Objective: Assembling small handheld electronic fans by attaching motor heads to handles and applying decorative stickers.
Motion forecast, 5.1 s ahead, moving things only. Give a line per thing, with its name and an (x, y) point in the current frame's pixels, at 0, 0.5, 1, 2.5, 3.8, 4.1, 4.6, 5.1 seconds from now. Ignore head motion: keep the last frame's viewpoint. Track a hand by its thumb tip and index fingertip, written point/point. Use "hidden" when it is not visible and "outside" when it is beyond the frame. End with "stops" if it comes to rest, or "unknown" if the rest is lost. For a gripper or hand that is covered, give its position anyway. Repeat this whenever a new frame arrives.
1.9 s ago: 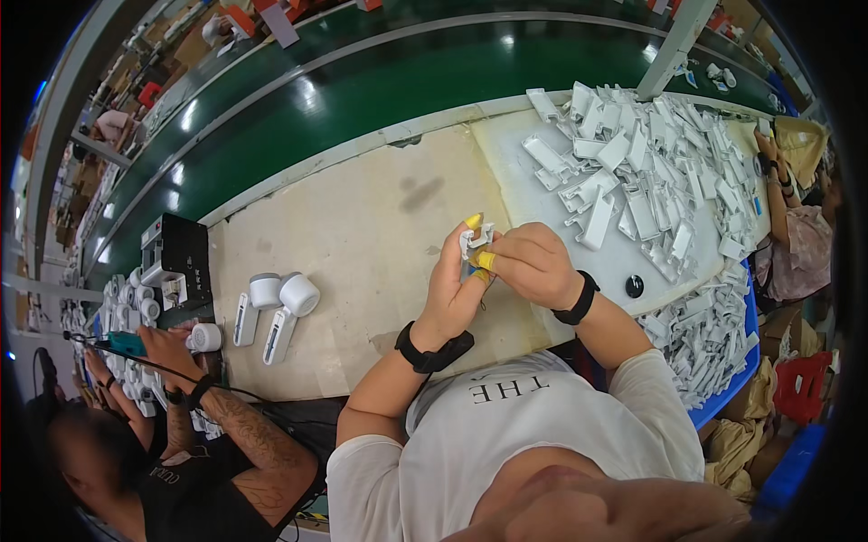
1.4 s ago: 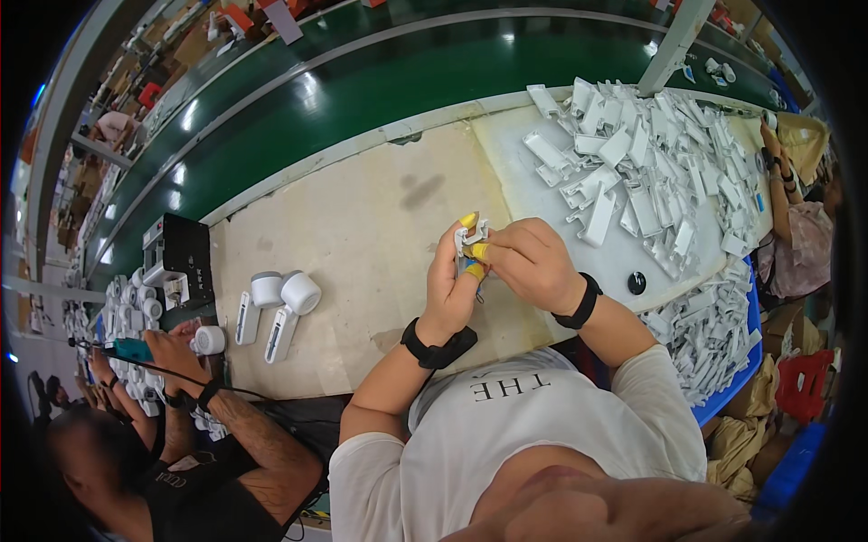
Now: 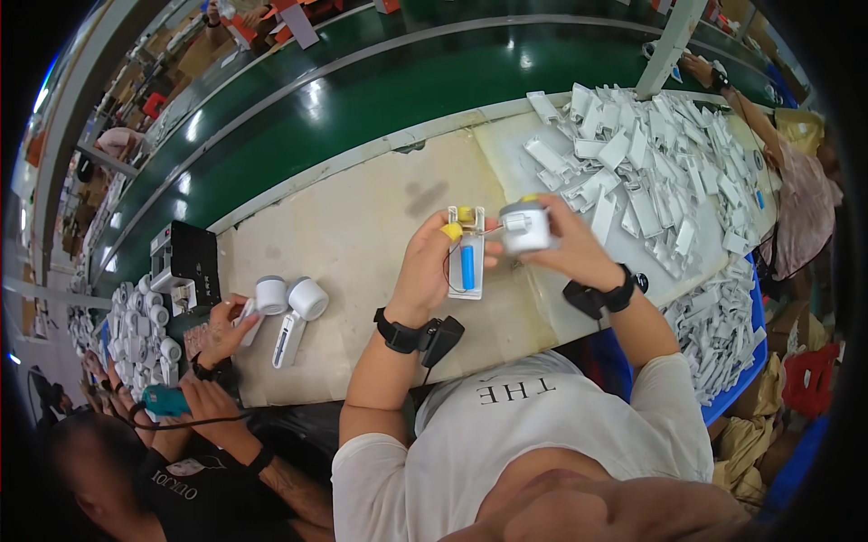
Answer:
white round fan head: (525, 228) (532, 206) (518, 215) (411, 180) (374, 189) (385, 182) (337, 308) (276, 231)
white fan handle with blue battery: (467, 255) (478, 262) (489, 249) (474, 201) (459, 210) (463, 226) hidden hidden
white plastic handle cover: hidden hidden hidden (528, 213) (463, 228) (459, 238) hidden hidden
left hand: (452, 222)/(475, 213) (489, 242)/(496, 233) (499, 262)/(491, 249) (445, 197)/(448, 177) (425, 203)/(431, 180) (437, 209)/(436, 192) (326, 338)/(315, 324) (274, 256)/(259, 244)
right hand: (527, 257)/(527, 205) (544, 224)/(538, 189) (530, 236)/(498, 196) (529, 234)/(536, 186) (488, 245)/(505, 232) (477, 264)/(488, 259) (504, 279)/(499, 267) (501, 272)/(499, 256)

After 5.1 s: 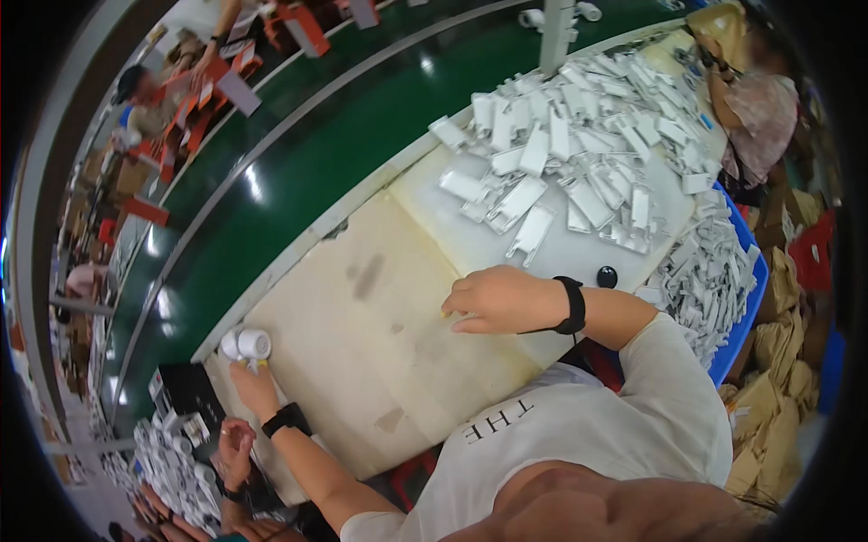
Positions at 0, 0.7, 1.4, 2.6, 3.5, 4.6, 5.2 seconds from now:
small black disc: (606, 278) (606, 278) (661, 267) hidden hidden hidden hidden
bunch of white handle covers: hidden hidden hidden (673, 259) (738, 249) hidden hidden
left hand: (260, 368)/(242, 361) (385, 309)/(375, 286) (439, 310)/(438, 292) (668, 270)/(650, 247) (725, 285)/(706, 238) (698, 268)/(695, 255) (677, 320)/(657, 279)
right hand: (460, 329)/(454, 314) (630, 273)/(634, 260) (649, 288)/(655, 261) (683, 262)/(685, 257) (744, 275)/(745, 260) (718, 316)/(719, 322) (687, 308)/(690, 307)

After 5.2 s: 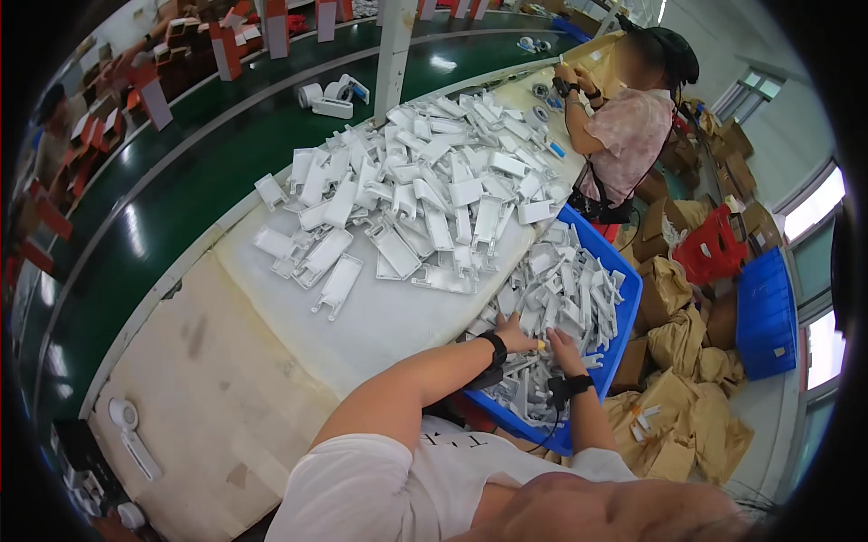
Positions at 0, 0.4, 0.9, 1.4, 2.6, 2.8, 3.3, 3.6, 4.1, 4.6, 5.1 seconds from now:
bunch of white handle covers: (538, 329) (545, 305) (564, 237) (346, 228) hidden hidden hidden hidden hidden hidden hidden
assembled white handheld fan: (324, 104) (324, 104) (324, 104) (324, 104) (195, 172) (114, 375) (129, 439) (131, 432) stops
white round fan head: hidden hidden hidden hidden hidden (254, 134) (254, 134) (254, 134) (254, 134) (240, 125) (80, 362)
white fan handle with blue battery: hidden hidden hidden hidden hidden hidden (292, 123) (292, 123) (292, 123) (267, 175) (237, 257)
left hand: (535, 347)/(508, 311) (547, 316)/(530, 301) (556, 277)/(534, 237) (354, 257)/(339, 240) (309, 256)/(313, 263) (306, 265)/(298, 248) (298, 280)/(289, 262) (338, 249)/(337, 242) (319, 277)/(319, 276) (316, 266)/(313, 266) (182, 262)/(217, 248)
right hand: (547, 334)/(554, 331) (557, 308)/(543, 308) (579, 251)/(558, 227) (353, 211)/(339, 196) (193, 171)/(201, 163) (136, 368)/(123, 346) (169, 454)/(151, 429) (175, 363)/(166, 358) (322, 80)/(324, 72) (286, 108)/(264, 102) (166, 245)/(161, 155)

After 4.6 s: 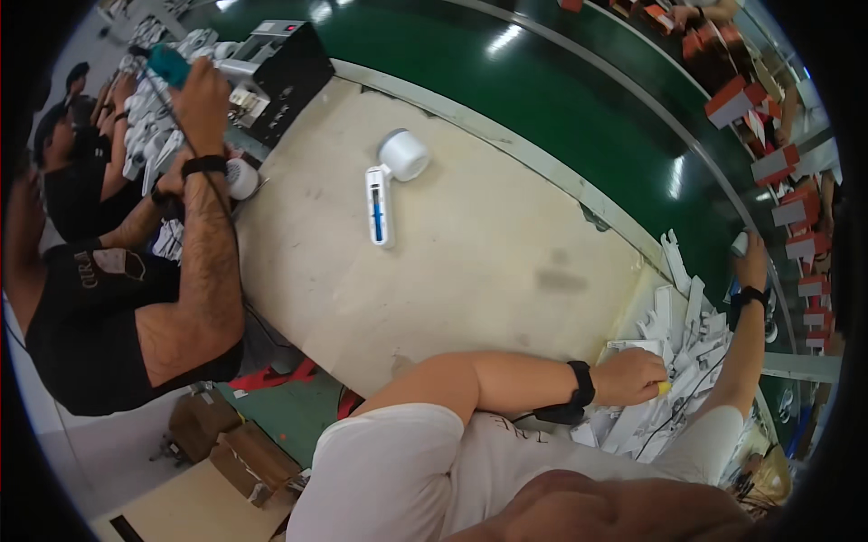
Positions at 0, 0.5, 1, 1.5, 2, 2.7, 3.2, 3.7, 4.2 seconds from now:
white round fan head: (742, 245) (730, 381) (684, 376) (665, 399) (632, 359) (639, 381) (627, 426) (639, 407) (595, 297)
white fan handle with blue battery: (715, 307) (668, 339) (632, 327) (555, 354) (547, 352) (543, 365) (557, 376) (550, 385) (553, 360)
left hand: (650, 391)/(649, 386) (685, 307)/(690, 335) (581, 338)/(590, 319) (565, 277)/(597, 320) (575, 312)/(595, 310) (566, 360)/(574, 347) (553, 386)/(561, 362) (571, 374)/(570, 371) (568, 316)/(579, 310)
right hand: (741, 256)/(743, 229) (740, 373)/(778, 275) (701, 335)/(733, 300) (674, 370)/(679, 297) (643, 351)/(638, 312) (621, 369)/(645, 361) (611, 416)/(623, 363) (616, 392)/(630, 352) (634, 406)/(663, 388)

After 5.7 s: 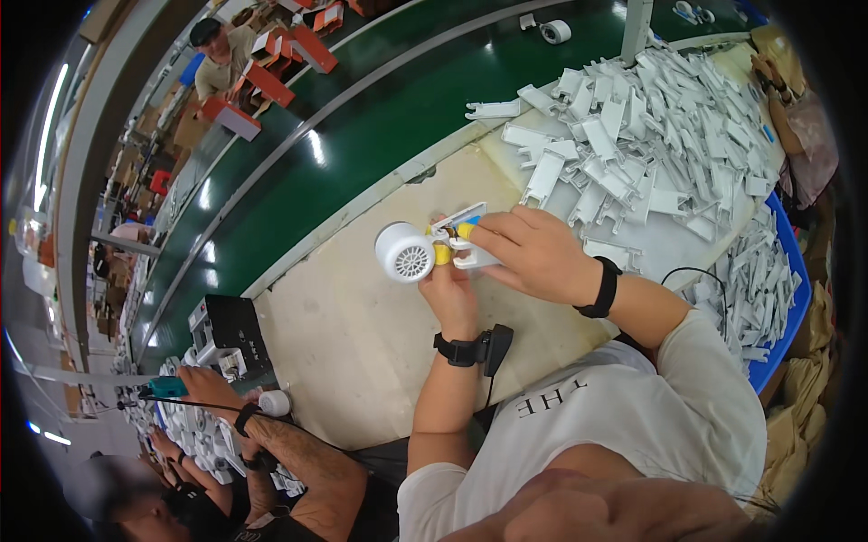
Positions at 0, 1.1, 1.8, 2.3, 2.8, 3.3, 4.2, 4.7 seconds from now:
white round fan head: (406, 253) (362, 304) (304, 301) (300, 294) (300, 294) (300, 294) hidden hidden
white fan handle with blue battery: (461, 224) (448, 300) (361, 325) (310, 338) (310, 338) (310, 338) hidden hidden
white plastic handle cover: (483, 255) (455, 315) (359, 331) (314, 337) (314, 337) (314, 337) hidden hidden
white round fan head: (556, 31) (556, 31) (556, 31) (510, 35) (310, 359) (432, 340) (427, 309) (420, 329)
white fan handle with blue battery: (528, 22) (528, 22) (528, 22) (491, 34) (343, 309) (381, 389) (385, 369) (371, 379)
left hand: (437, 245)/(434, 224) (396, 311)/(402, 276) (311, 327)/(296, 321) (348, 289)/(325, 270) (405, 242)/(360, 213) (429, 233)/(458, 226) (494, 268)/(488, 255) (483, 269)/(481, 257)
right hand: (494, 273)/(475, 234) (494, 330)/(513, 299) (519, 83)/(514, 71) (517, 49)/(510, 40) (470, 186)/(444, 173) (519, 240)/(508, 187) (539, 251)/(502, 179) (532, 244)/(500, 196)

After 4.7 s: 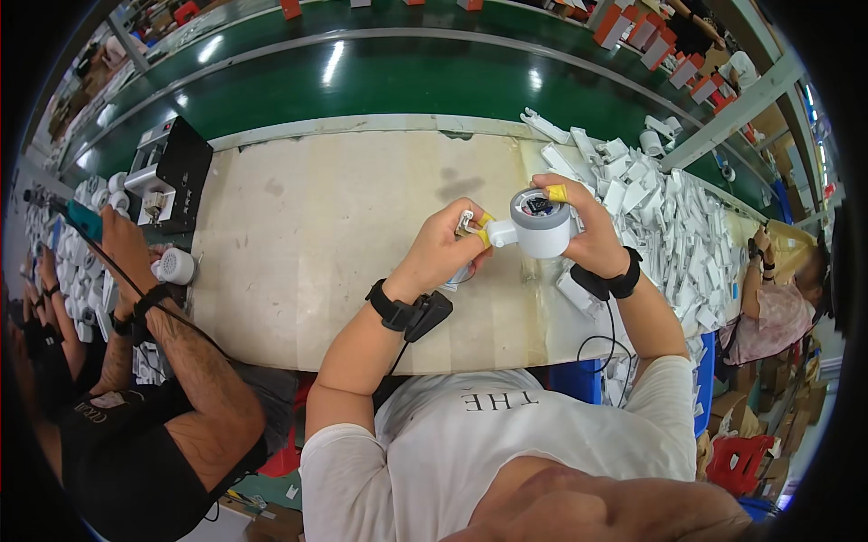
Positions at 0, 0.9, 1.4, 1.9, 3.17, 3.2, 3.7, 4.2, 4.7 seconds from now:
white round fan head: (541, 222) (534, 212) (493, 189) (477, 205) (480, 223) (479, 221) (455, 182) (455, 192) (468, 208)
white fan handle with blue battery: (465, 245) (494, 262) (502, 258) (544, 243) (545, 237) (545, 235) (522, 219) (524, 232) (534, 229)
white plastic handle cover: (576, 294) (576, 294) (576, 294) (576, 294) (576, 294) (576, 294) (573, 290) (549, 286) (550, 269)
left hand: (484, 238)/(486, 228) (491, 255)/(490, 241) (479, 231)/(490, 218) (489, 237)/(495, 212) (489, 241)/(488, 212) (489, 242)/(487, 213) (453, 208)/(461, 188) (465, 217)/(476, 200) (483, 230)/(486, 203)
right hand: (536, 242)/(544, 186) (524, 247)/(518, 177) (564, 276)/(572, 259) (524, 278)/(534, 238) (512, 263)/(511, 237) (511, 262)/(509, 235) (572, 307)/(575, 279) (559, 310)/(570, 291) (543, 293)/(555, 253)

